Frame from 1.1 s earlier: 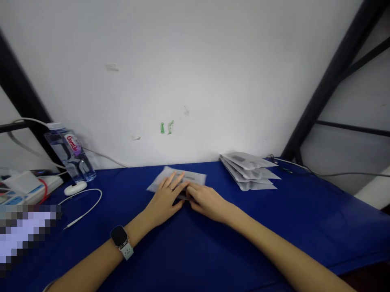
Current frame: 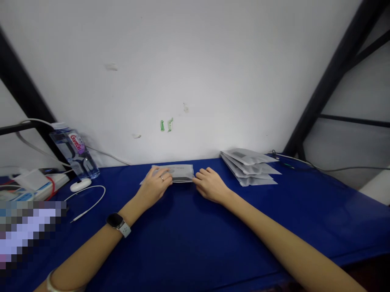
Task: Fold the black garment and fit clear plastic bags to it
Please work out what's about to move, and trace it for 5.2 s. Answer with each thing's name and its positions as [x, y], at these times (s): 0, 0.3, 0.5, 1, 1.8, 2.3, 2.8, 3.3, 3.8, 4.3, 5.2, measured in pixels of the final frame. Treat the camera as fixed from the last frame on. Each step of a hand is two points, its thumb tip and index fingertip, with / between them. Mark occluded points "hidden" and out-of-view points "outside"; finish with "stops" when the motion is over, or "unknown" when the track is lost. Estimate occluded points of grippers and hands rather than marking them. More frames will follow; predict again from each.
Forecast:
frosted plastic zip bag: [174, 174] [179, 168] [179, 170] [176, 177] [170, 183] [133, 179] [125, 180] [116, 182] stops
black boxer shorts: hidden hidden hidden [188, 185] [192, 189] [198, 184] [199, 183] [204, 178] [178, 184] [180, 183] [178, 181]
left hand: [169, 181]/[172, 183] [153, 174]/[155, 175] [156, 175]/[159, 173] [174, 193]/[181, 193] [158, 193]/[180, 183] [141, 198]/[140, 181] unknown
right hand: [196, 184]/[195, 185] [206, 174]/[206, 175] [202, 176]/[196, 173] [194, 186]/[188, 174] [204, 180]/[195, 184] [217, 174]/[204, 177] [204, 174]/[210, 167] [214, 169]/[213, 164] [189, 190]/[183, 168] [196, 185]/[186, 165] [215, 182]/[212, 183]

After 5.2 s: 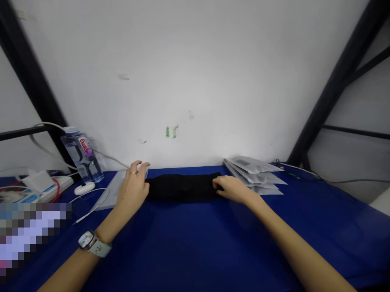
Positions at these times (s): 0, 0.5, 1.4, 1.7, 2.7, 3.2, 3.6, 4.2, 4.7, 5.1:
frosted plastic zip bag: [252, 165] [252, 165] [252, 165] [252, 165] [190, 179] [191, 178] [193, 175] [188, 164] [189, 176] [188, 180]
black boxer shorts: [184, 188] [188, 187] [198, 212] [197, 192] [196, 200] stops
left hand: [144, 182]/[150, 169] [152, 192]/[152, 191] [165, 193]/[170, 191] [166, 193]/[169, 180] [167, 190]/[165, 172] [194, 196]/[197, 193] [182, 178]/[182, 182] [162, 163]/[163, 162] [171, 176]/[172, 178] [191, 190]/[191, 190]
right hand: [219, 190]/[215, 191] [228, 178]/[220, 181] [209, 197]/[207, 194] [206, 190]/[204, 177] [202, 194]/[196, 189] [201, 195]/[202, 200] [211, 182]/[208, 187] [215, 168]/[215, 168] [205, 182]/[200, 178] [200, 188]/[196, 181]

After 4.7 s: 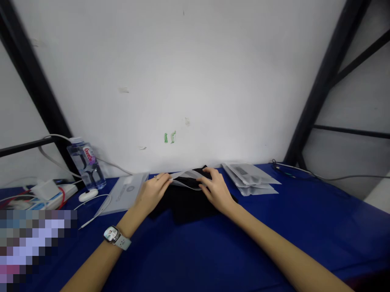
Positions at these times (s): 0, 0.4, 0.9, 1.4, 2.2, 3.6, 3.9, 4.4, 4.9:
frosted plastic zip bag: [185, 178] [184, 182] [173, 183] [130, 190] [126, 195] stops
black boxer shorts: [188, 182] [192, 188] [197, 195] [197, 198] [213, 199] [189, 203] [183, 196] [191, 179] [199, 192]
left hand: [170, 180]/[171, 182] [188, 192]/[189, 192] [147, 186]/[171, 174] [110, 203]/[126, 194] [163, 190]/[166, 176] [158, 192]/[165, 192] [141, 166]/[142, 168] [153, 148]/[150, 147] [171, 192]/[172, 181]
right hand: [202, 184]/[197, 181] [198, 191]/[194, 183] [211, 188]/[194, 180] [212, 193]/[197, 187] [215, 183]/[200, 183] [221, 189]/[215, 189] [229, 161]/[227, 159] [227, 134]/[227, 130] [232, 180]/[235, 170]

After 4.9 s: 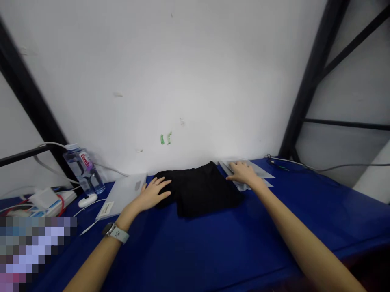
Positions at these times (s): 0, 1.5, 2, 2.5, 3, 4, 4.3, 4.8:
frosted plastic zip bag: [249, 170] [195, 180] [192, 177] [189, 177] [187, 179] [168, 168] [127, 193] [130, 193]
black boxer shorts: [195, 190] [196, 200] stops
black boxer shorts: hidden hidden hidden hidden [192, 181] [208, 180] [213, 180] [212, 177]
left hand: [169, 191]/[170, 181] [176, 190]/[177, 187] [200, 186]/[200, 187] [165, 175]/[167, 177] [175, 176]/[176, 177] [135, 177]/[152, 160] [112, 200]/[125, 195] [119, 209]/[133, 193]
right hand: [228, 176]/[231, 166] [216, 186]/[214, 188] [205, 187]/[201, 187] [215, 176]/[216, 181] [204, 187]/[199, 182] [214, 172]/[208, 170] [217, 172]/[210, 169] [222, 177]/[207, 173]

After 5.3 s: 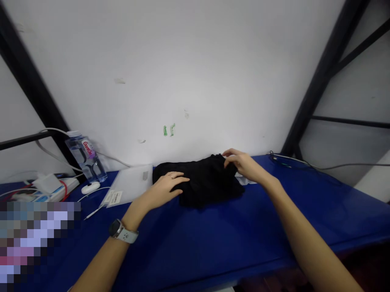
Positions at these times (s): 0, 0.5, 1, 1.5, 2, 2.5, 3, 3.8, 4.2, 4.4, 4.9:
frosted plastic zip bag: [245, 176] [245, 176] [245, 176] [245, 176] [245, 176] [244, 167] [188, 174] [183, 173] [187, 166] [186, 166] [185, 171]
black boxer shorts: [210, 176] [222, 182] [204, 175] [199, 178] [194, 190] stops
left hand: [181, 190]/[190, 180] [214, 194]/[219, 192] [176, 167]/[170, 173] [150, 132]/[148, 143] [159, 157]/[157, 151] [182, 185]/[183, 177] [176, 179]/[180, 163] [189, 178]/[190, 182] [162, 166]/[163, 168] [160, 165]/[161, 167] [177, 171]/[180, 170]
right hand: [237, 166]/[225, 170] [241, 193]/[230, 177] [240, 174]/[239, 176] [261, 122]/[259, 126] [225, 157]/[230, 151] [238, 161]/[236, 162] [198, 184]/[194, 182] [200, 180]/[200, 184] [213, 165]/[211, 168] [214, 164]/[212, 167] [199, 179]/[196, 170]

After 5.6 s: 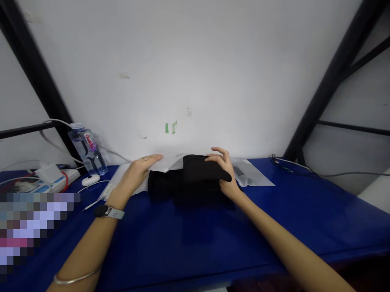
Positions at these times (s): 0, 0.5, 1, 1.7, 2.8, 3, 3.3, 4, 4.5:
frosted plastic zip bag: [166, 163] [129, 179] [130, 180] [125, 178] [124, 180] [128, 180] stops
black boxer shorts: [204, 173] [206, 171] [211, 173] [186, 178] [196, 180] [203, 180] [207, 177] [199, 168] [196, 180]
left hand: [142, 170]/[162, 156] [109, 182]/[118, 180] [114, 185]/[117, 185] [169, 175]/[173, 164] [149, 171]/[155, 162] [185, 175]/[199, 171] [191, 172]/[194, 177] [152, 134]/[147, 128] [178, 174]/[179, 165]
right hand: [211, 168]/[205, 163] [216, 165]/[210, 159] [215, 167]/[207, 163] [200, 179]/[193, 171] [225, 189]/[222, 185] [225, 187]/[222, 186] [229, 174]/[227, 177] [240, 120]/[238, 123] [230, 172]/[231, 169]

